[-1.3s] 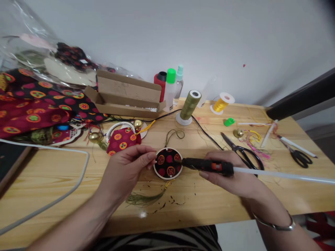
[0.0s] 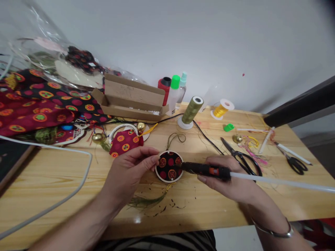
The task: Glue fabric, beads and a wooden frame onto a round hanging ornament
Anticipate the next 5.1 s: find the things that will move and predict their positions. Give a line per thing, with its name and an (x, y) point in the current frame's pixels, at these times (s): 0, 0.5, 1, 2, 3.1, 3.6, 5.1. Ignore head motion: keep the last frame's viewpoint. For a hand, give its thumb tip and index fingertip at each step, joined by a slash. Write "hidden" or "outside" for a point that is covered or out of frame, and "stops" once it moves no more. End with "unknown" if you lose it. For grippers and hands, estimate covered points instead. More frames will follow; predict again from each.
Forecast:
black hot glue gun: (209, 170) (209, 170) (210, 170) (211, 170) (228, 140) stops
left hand: (161, 155)/(158, 152) (159, 155)/(157, 156) (159, 154)/(157, 155) (160, 156)/(158, 155) (174, 164)/(177, 159) (172, 164)/(178, 156) (174, 165)/(179, 156)
right hand: (200, 176)/(212, 181) (199, 175)/(212, 180) (200, 176)/(214, 181) (201, 176)/(214, 181) (232, 140)/(217, 145) (230, 140)/(216, 142) (230, 141)/(215, 142)

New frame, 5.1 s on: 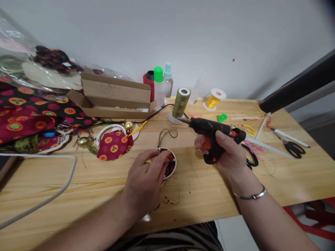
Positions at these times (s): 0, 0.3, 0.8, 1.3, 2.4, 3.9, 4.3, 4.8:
black hot glue gun: (214, 133) (213, 133) (213, 133) (213, 135) (237, 116) (213, 117) stops
left hand: (165, 162)/(169, 153) (165, 162)/(169, 153) (163, 162)/(168, 153) (166, 161)/(171, 149) (164, 162)/(166, 150) (165, 161)/(167, 149) (161, 164)/(166, 149) (159, 166)/(166, 150)
right hand: (216, 132)/(203, 135) (217, 132)/(204, 136) (216, 132)/(204, 138) (214, 134)/(200, 138) (245, 114)/(227, 121) (219, 116)/(222, 113) (188, 166)/(178, 175) (180, 170)/(175, 180)

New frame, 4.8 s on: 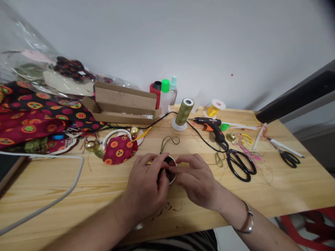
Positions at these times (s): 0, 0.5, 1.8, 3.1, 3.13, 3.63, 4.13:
left hand: (163, 171)/(171, 156) (162, 170)/(168, 154) (153, 159)/(152, 144) (150, 160)/(144, 178) (152, 162)/(148, 175) (164, 181)/(163, 150) (164, 181)/(165, 148)
right hand: (184, 176)/(179, 185) (181, 177)/(177, 186) (181, 177)/(177, 186) (177, 171)/(172, 173) (176, 172)/(172, 174) (169, 174)/(170, 178) (169, 174)/(171, 179)

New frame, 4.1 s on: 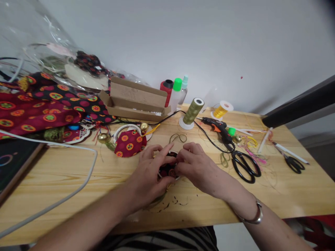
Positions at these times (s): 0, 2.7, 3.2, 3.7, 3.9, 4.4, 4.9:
left hand: (171, 175)/(175, 144) (172, 173)/(180, 151) (171, 173)/(178, 151) (172, 173)/(179, 151) (172, 173)/(179, 151) (162, 160)/(167, 142) (165, 177)/(160, 148)
right hand: (178, 170)/(179, 174) (213, 174)/(207, 174) (178, 158)/(175, 161) (203, 210)/(208, 221) (209, 231)/(222, 243) (207, 210)/(192, 220) (203, 181)/(191, 183)

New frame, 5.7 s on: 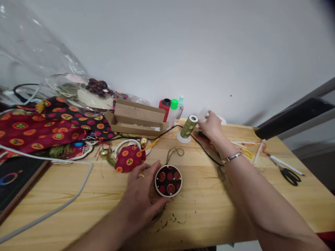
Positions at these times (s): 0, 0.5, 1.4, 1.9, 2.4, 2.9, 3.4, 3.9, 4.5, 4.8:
translucent white plastic scraper: (203, 116) (203, 116) (196, 197) (178, 206) (183, 206) (219, 213) (201, 187) (190, 183) (188, 182) (188, 179)
left hand: (164, 193)/(160, 163) (166, 194)/(160, 163) (171, 200)/(176, 177) (182, 212)/(181, 193) (170, 174)/(173, 175) (170, 183)/(165, 162) (168, 200)/(159, 162) (166, 195)/(160, 163) stops
right hand: (197, 119)/(203, 114) (200, 113)/(202, 114) (195, 205)/(186, 180) (175, 232)/(169, 192) unknown

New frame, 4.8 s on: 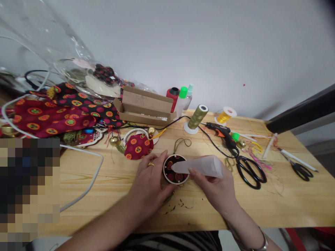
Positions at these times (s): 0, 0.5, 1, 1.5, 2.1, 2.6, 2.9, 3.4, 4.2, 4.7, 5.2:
translucent white plastic scraper: (199, 167) (200, 163) (202, 159) (226, 146) (260, 81) outside (265, 133) (227, 153) (225, 159) (222, 158) (221, 158)
left hand: (173, 182)/(168, 151) (172, 181)/(168, 151) (172, 181)/(167, 152) (172, 180)/(166, 152) (173, 181)/(165, 152) (171, 174)/(166, 152) (165, 163)/(166, 151) (159, 121)/(161, 120) (168, 117)/(164, 121) (171, 120)/(167, 123) (170, 120)/(165, 123)
right hand: (191, 169)/(197, 166) (194, 161)/(197, 164) (204, 156)/(203, 158) (238, 143)/(236, 139) (306, 60)/(285, 58) (295, 114)/(266, 104) (276, 131)/(260, 124) (239, 149)/(233, 148) (234, 150)/(220, 150) (232, 149)/(220, 149) (229, 150)/(217, 150)

